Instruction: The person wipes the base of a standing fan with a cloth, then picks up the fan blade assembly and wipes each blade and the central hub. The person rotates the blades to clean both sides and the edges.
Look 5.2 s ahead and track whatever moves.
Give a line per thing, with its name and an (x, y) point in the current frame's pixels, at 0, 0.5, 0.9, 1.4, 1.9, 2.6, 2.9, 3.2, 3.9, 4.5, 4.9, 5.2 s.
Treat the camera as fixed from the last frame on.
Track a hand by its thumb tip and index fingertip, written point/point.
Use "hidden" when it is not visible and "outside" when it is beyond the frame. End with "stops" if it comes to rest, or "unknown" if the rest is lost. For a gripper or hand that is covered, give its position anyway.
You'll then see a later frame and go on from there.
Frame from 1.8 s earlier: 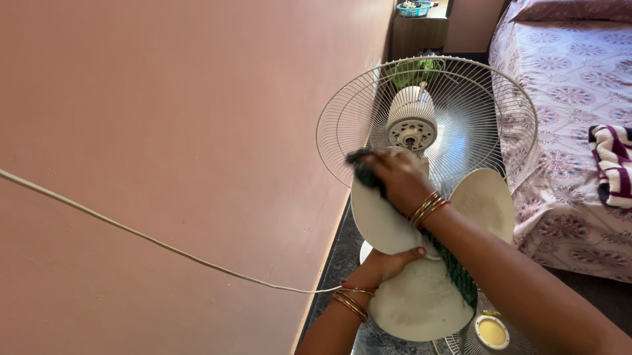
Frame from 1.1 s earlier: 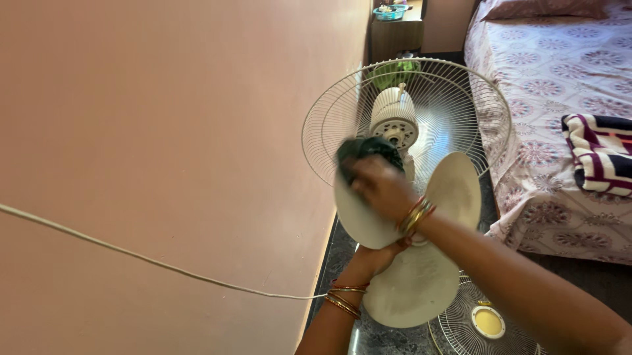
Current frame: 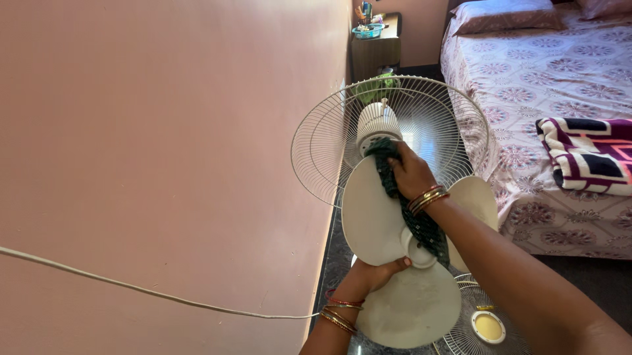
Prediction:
white three-blade fan propeller: (419, 247) (395, 231) (375, 208) (386, 220) (390, 223) (386, 227) (390, 225) (390, 230) (367, 229) (387, 234) (377, 230) (363, 218)
dark green cloth: (397, 182) (362, 218) (500, 125) (396, 177) (399, 171) (431, 165) (393, 150) (428, 182) (466, 176) (393, 182) (419, 191) (478, 215)
left hand: (410, 264)/(402, 241) (385, 243)/(378, 223) (370, 223)/(362, 214) (378, 240)/(378, 232) (381, 246)/(381, 238) (378, 249)/(378, 241) (381, 250)/(380, 242) (382, 251)/(380, 241) (364, 246)/(361, 239) (382, 255)/(377, 247) (371, 254)/(366, 245) (357, 241)/(353, 233)
right hand: (387, 160)/(388, 144) (374, 242)/(346, 239) (508, 115)/(506, 102) (421, 175)/(406, 157) (410, 169)/(410, 152) (434, 159)/(440, 136) (404, 162)/(401, 133) (439, 158)/(450, 156) (471, 152)/(460, 137) (398, 168)/(398, 154) (430, 207)/(414, 202) (494, 179)/(476, 176)

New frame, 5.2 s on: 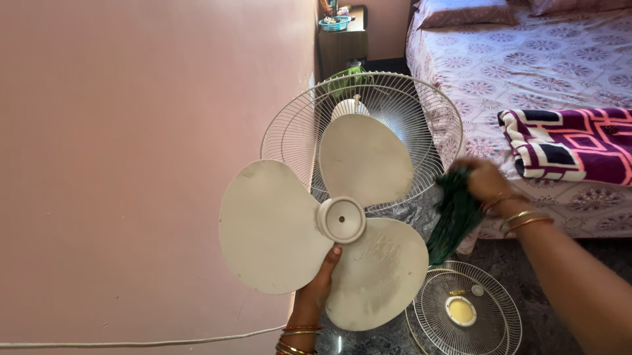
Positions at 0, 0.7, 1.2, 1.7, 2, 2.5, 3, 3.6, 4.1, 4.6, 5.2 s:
white three-blade fan propeller: (342, 220) (368, 228) (359, 223) (393, 227) (392, 237) (402, 242) (398, 242) (385, 228) (392, 252) (361, 232) (368, 238)
dark green cloth: (454, 209) (355, 159) (352, 156) (403, 127) (357, 170) (405, 141) (399, 135) (405, 143) (427, 150) (404, 170) (370, 204)
left hand: (336, 244)/(332, 236) (366, 255)/(364, 248) (358, 255)/(355, 250) (400, 335)/(391, 332) (366, 209)/(357, 207) (365, 229)/(365, 226) (360, 237)/(361, 234) (389, 246)/(380, 238) (388, 271)/(378, 253) (350, 247)/(346, 241) (366, 254)/(356, 243)
right hand: (468, 173)/(451, 170) (360, 171)/(349, 150) (365, 174)/(354, 149) (407, 132)/(418, 126) (369, 174)/(371, 157) (414, 128)/(412, 125) (404, 135)/(399, 133) (408, 146)/(399, 144) (482, 63)/(483, 53) (410, 160)/(411, 145) (384, 212)/(379, 200)

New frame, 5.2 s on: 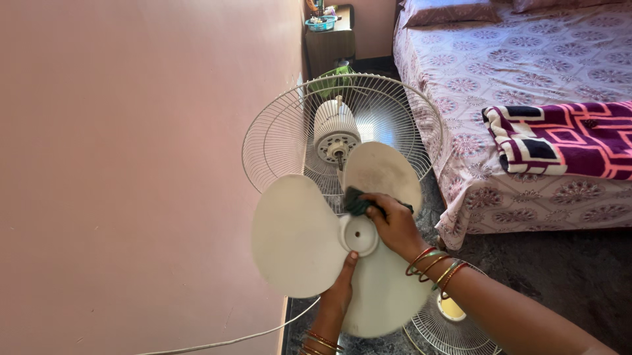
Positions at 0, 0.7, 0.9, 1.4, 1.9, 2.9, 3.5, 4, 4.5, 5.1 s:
white three-blade fan propeller: (357, 235) (347, 204) (347, 212) (358, 215) (358, 218) (355, 226) (368, 230) (359, 215) (351, 224) (364, 230)
dark green cloth: (357, 201) (355, 196) (347, 212) (350, 210) (364, 168) (385, 167) (406, 169) (406, 205) (401, 174) (378, 146)
left hand: (354, 251)/(345, 240) (347, 221)/(339, 215) (343, 223)/(338, 220) (361, 231)/(347, 224) (353, 231)/(343, 226) (346, 238)/(337, 227) (362, 245)/(351, 230) (353, 236)/(343, 223) (343, 238)/(332, 228) (354, 244)/(344, 238)
right hand: (372, 209)/(366, 197) (365, 207)/(360, 193) (365, 223)/(347, 214) (374, 216)/(354, 210) (375, 186)/(368, 164) (391, 177)/(381, 161) (418, 136)/(416, 133) (413, 198)/(415, 197) (418, 143)/(412, 130) (385, 161)/(373, 134)

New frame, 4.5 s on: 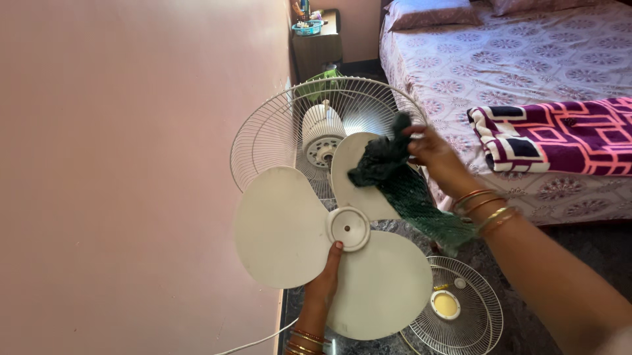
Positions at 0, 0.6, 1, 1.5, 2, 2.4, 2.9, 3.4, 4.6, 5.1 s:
white three-blade fan propeller: (347, 229) (359, 234) (319, 231) (314, 227) (359, 236) (365, 246) (361, 245) (341, 221) (375, 239) (348, 240)
dark green cloth: (395, 177) (371, 150) (407, 224) (437, 182) (349, 162) (403, 188) (417, 211) (423, 188) (386, 184) (363, 217)
left hand: (338, 243)/(327, 232) (349, 248)/(339, 243) (313, 246)/(310, 242) (306, 242)/(303, 244) (351, 251)/(341, 241) (360, 263)/(347, 251) (355, 261)/(344, 255) (337, 236)/(323, 230) (371, 254)/(354, 249) (348, 254)/(334, 250)
right hand: (410, 146)/(404, 134) (378, 165)/(366, 138) (404, 215)/(393, 213) (449, 170)/(440, 154) (358, 196)/(346, 178) (407, 150)/(410, 145) (426, 189)/(432, 193) (431, 155)/(442, 148) (399, 186)/(381, 171) (385, 215)/(363, 216)

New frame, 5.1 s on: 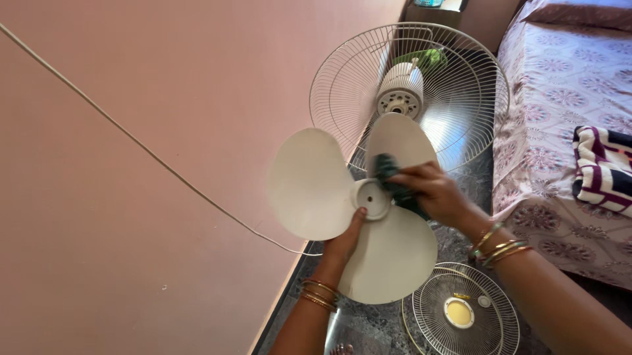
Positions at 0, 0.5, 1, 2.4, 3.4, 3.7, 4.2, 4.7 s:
white three-blade fan propeller: (369, 199) (366, 191) (370, 181) (379, 191) (368, 200) (365, 207) (347, 198) (359, 197)
dark green cloth: (392, 179) (373, 179) (402, 198) (451, 170) (391, 179) (433, 173) (457, 173) (406, 185)
left hand: (365, 210)/(354, 205) (364, 203)/(355, 197) (366, 191)/(354, 183) (357, 184)/(357, 191) (355, 205)/(348, 199) (348, 214)/(345, 211) (334, 207)/(326, 202) (343, 208)/(347, 211)
right hand: (414, 185)/(392, 178) (383, 200)/(378, 179) (400, 180)/(389, 173) (465, 184)/(459, 171) (411, 209)/(400, 191) (438, 202)/(434, 184) (472, 192)/(462, 168) (415, 215)/(413, 194)

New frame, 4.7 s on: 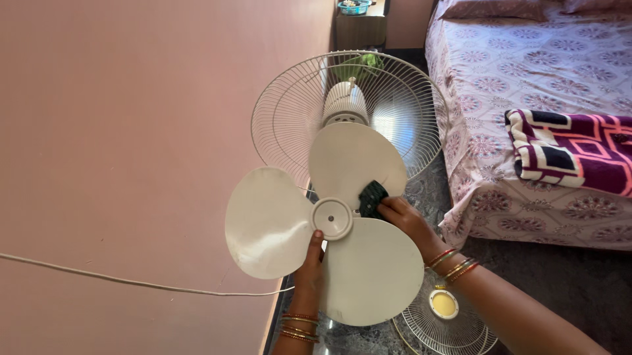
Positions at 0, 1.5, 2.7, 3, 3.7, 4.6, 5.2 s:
white three-blade fan propeller: (331, 219) (321, 232) (361, 255) (376, 258) (386, 266) (394, 269) (395, 266)
dark green cloth: (372, 198) (452, 190) (434, 167) (352, 175) (369, 161) (342, 187) (356, 180)
left hand: (318, 234)/(323, 234) (304, 236)/(305, 236) (352, 261)/(342, 251) (369, 266)/(355, 246) (378, 277)/(367, 253) (383, 275)/(375, 256) (379, 269)/(373, 253)
right hand: (386, 225)/(380, 206) (457, 172)/(475, 158) (440, 140)/(436, 126) (369, 188)/(353, 175) (381, 165)/(365, 150) (355, 193)/(340, 183) (374, 183)/(355, 171)

